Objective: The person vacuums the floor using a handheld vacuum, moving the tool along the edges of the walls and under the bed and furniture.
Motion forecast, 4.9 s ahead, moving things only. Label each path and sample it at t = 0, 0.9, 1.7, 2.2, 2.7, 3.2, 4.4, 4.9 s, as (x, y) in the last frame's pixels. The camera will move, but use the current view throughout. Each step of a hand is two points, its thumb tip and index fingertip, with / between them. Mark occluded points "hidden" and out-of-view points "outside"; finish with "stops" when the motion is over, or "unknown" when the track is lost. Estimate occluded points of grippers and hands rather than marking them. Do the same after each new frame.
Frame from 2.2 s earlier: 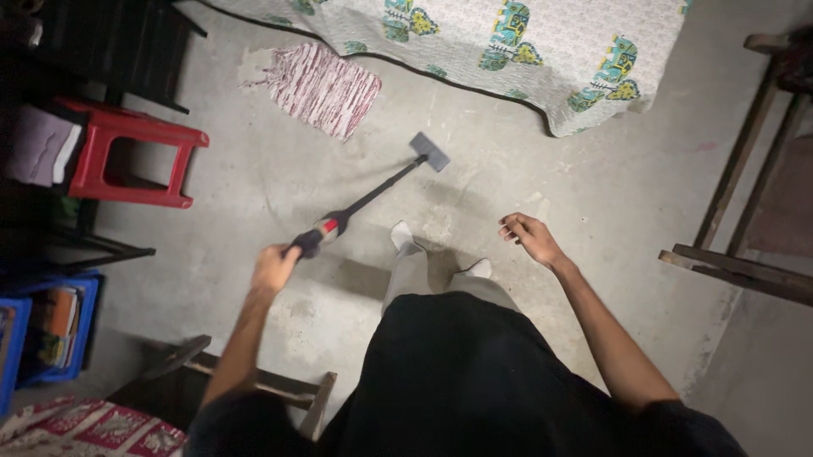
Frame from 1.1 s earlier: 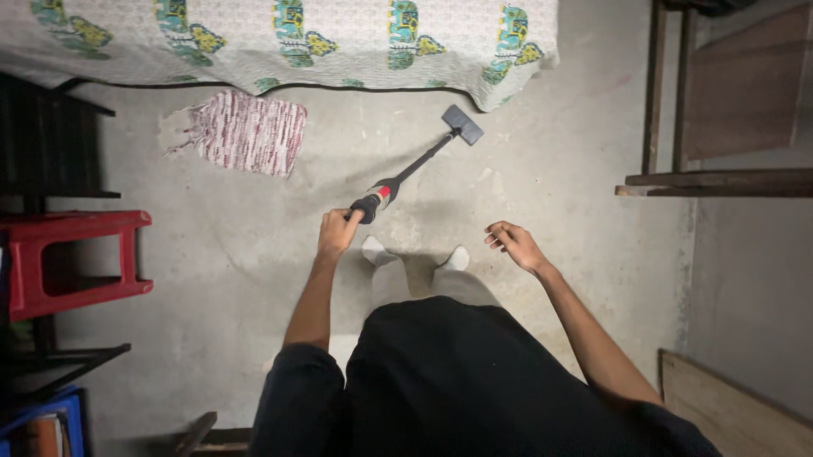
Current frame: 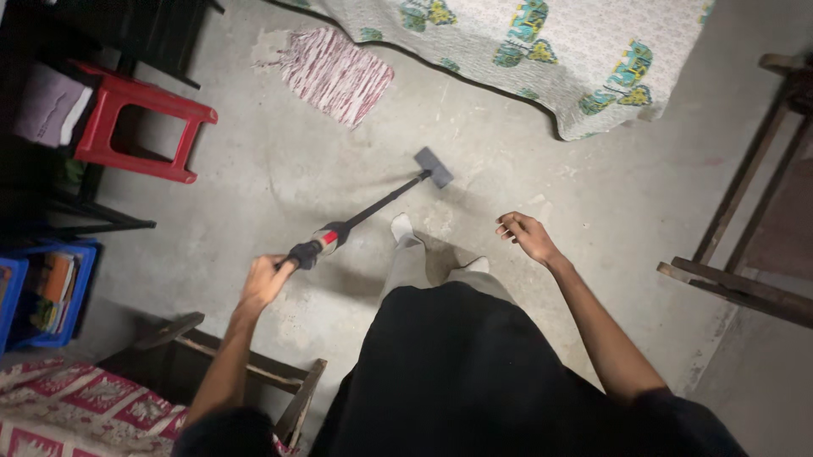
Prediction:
black stick vacuum cleaner: (360, 217) (446, 176) (386, 202) (495, 164) (414, 203) (396, 237) (364, 224) (429, 199)
left hand: (295, 261)/(290, 266) (390, 197)/(379, 198) (326, 242)/(318, 242) (450, 178)/(436, 182) (353, 238)/(342, 240) (334, 288)/(324, 282) (286, 267)/(284, 266) (357, 232)/(352, 223)
right hand: (508, 218)/(498, 224) (543, 253)/(530, 256) (529, 229)/(519, 233) (563, 268)/(550, 269) (554, 252)/(542, 257) (588, 252)/(576, 252) outside outside

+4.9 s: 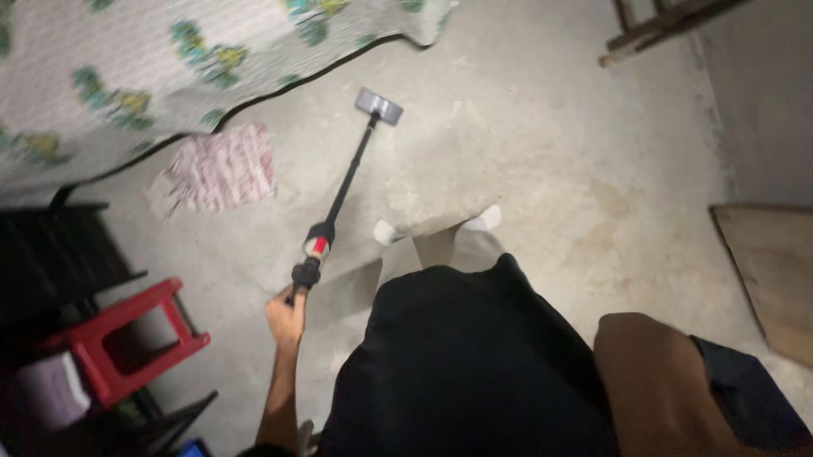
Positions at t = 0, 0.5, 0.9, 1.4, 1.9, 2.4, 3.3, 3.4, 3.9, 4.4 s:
black stick vacuum cleaner: (335, 209) (512, 93) (508, 114) (438, 146) (579, 131) (570, 167) (736, 98) (765, 86) (753, 71) (658, 124)
left hand: (304, 287)/(298, 282) (461, 139)/(450, 158) (455, 154)/(442, 169) (368, 187)/(360, 203) (514, 147)/(494, 159) (512, 184)/(494, 190) (673, 102)/(639, 115) (707, 88)/(671, 103) (708, 71)/(669, 84) (609, 125)/(579, 143)
right hand: (546, 420)/(517, 421) (746, 113)/(742, 102) (656, 210)/(654, 204) (615, 194)/(617, 185) (655, 255)/(654, 246) (725, 276)/(717, 269) (753, 267)/(741, 260) (761, 269)/(749, 261) (742, 261)/(731, 254) (767, 254)/(753, 247)

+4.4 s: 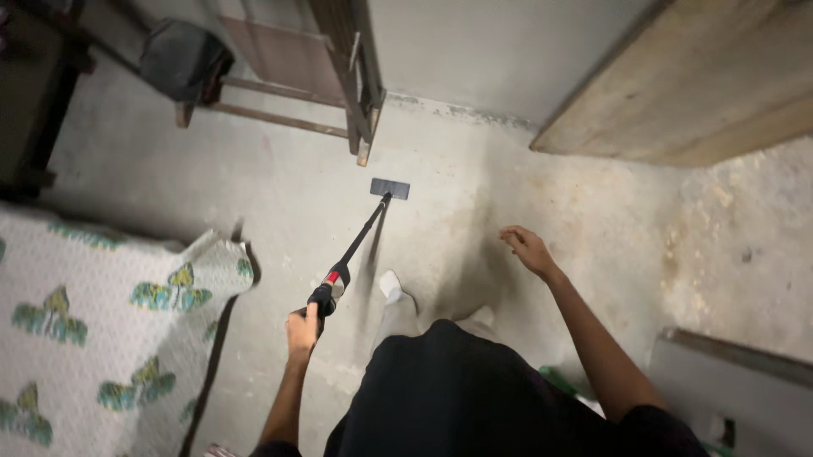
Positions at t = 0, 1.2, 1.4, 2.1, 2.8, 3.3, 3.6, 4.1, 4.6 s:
black stick vacuum cleaner: (349, 254) (390, 134) (372, 138) (304, 152) (418, 74) (344, 85) (354, 92) (447, 96) (370, 101)
left hand: (314, 300)/(316, 324) (347, 161)/(341, 178) (322, 161)/(318, 176) (230, 155)/(223, 169) (378, 59)/(366, 74) (281, 65)/(278, 76) (290, 65)/(283, 78) (414, 79)/(398, 95) (313, 73)/(302, 76)
right hand: (508, 235)/(503, 233) (536, 235)/(531, 231) (510, 241)/(508, 235) (428, 287)/(428, 282) (377, 235)/(382, 235) (363, 225)/(369, 223) (362, 237)/(367, 235) (329, 260)/(337, 260) (333, 228)/(340, 228)

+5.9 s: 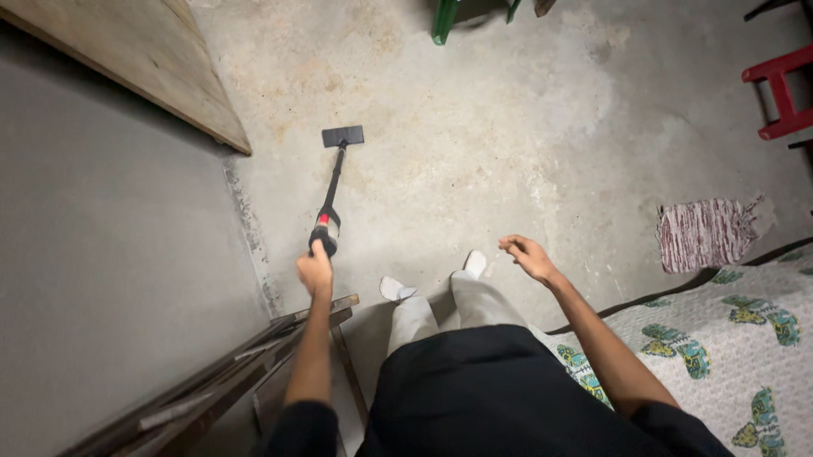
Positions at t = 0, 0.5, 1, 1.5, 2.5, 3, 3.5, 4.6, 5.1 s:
black stick vacuum cleaner: (330, 197) (355, 285) (369, 318) (355, 170) (365, 325) (388, 197) (403, 155) (404, 226) (434, 143)
left hand: (317, 240)/(318, 255) (340, 357)/(348, 370) (348, 401)/(357, 411) (334, 212)/(342, 235) (342, 407)/(347, 419) (359, 245)/(365, 263) (383, 182)/(377, 200) (366, 282)/(373, 301) (408, 166)/(403, 190)
right hand: (509, 246)/(502, 241) (501, 246)/(493, 242) (534, 264)/(525, 259) (526, 281)/(521, 273) (515, 280)/(507, 274) (535, 298)/(527, 291) (540, 315)/(534, 307) (542, 309)/(533, 302) (536, 333)/(531, 324)

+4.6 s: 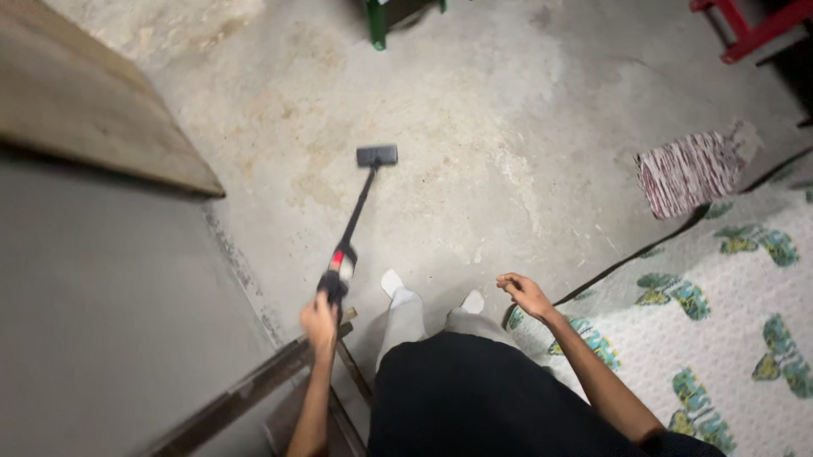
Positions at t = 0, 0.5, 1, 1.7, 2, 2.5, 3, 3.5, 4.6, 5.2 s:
black stick vacuum cleaner: (349, 230) (362, 143) (360, 268) (378, 223) (396, 136) (382, 221) (385, 266) (448, 126) (421, 224) (495, 137)
left hand: (321, 291)/(334, 308) (340, 172)/(344, 196) (338, 323)/(335, 336) (349, 278)/(355, 300) (374, 161)/(377, 186) (352, 270)/(348, 282) (348, 330)/(352, 350) (418, 149)/(418, 173) (368, 274)/(362, 291) (466, 151)/(450, 170)
right hand: (505, 282)/(497, 277) (503, 307)/(499, 299) (503, 291)/(497, 286) (524, 296)/(517, 290) (519, 320)/(515, 314) (510, 299)/(506, 295) (524, 293)/(519, 289) (535, 326)/(530, 319) (541, 321)/(537, 315) (534, 346)/(530, 339)

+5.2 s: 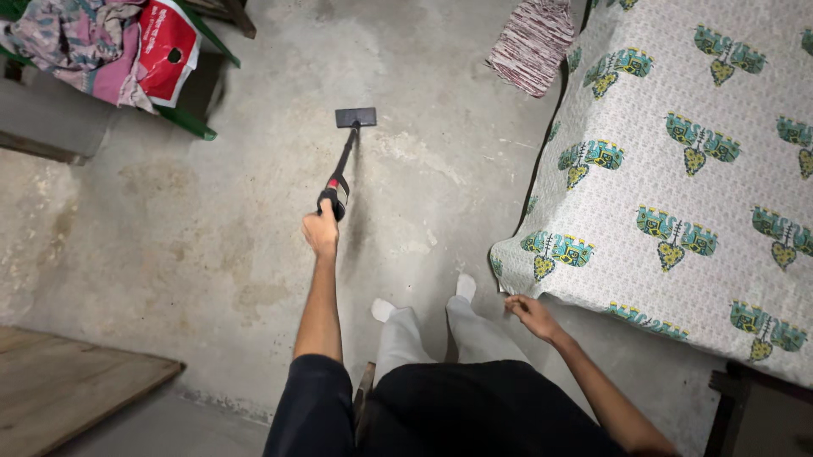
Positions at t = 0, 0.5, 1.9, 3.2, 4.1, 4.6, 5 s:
black stick vacuum cleaner: (340, 166) (365, 301) (344, 199) (471, 55) (380, 139) outside outside
left hand: (326, 198)/(329, 220) (359, 374)/(359, 383) (316, 245)/(310, 266) (445, 83)/(432, 101) (329, 190)/(324, 195) outside (436, 5)/(420, 29)
right hand: (507, 303)/(502, 298) (499, 281)/(495, 278) (482, 291)/(478, 285) (550, 201)/(545, 201) (515, 151)/(511, 152) (525, 169)/(524, 171) (541, 154)/(538, 156)

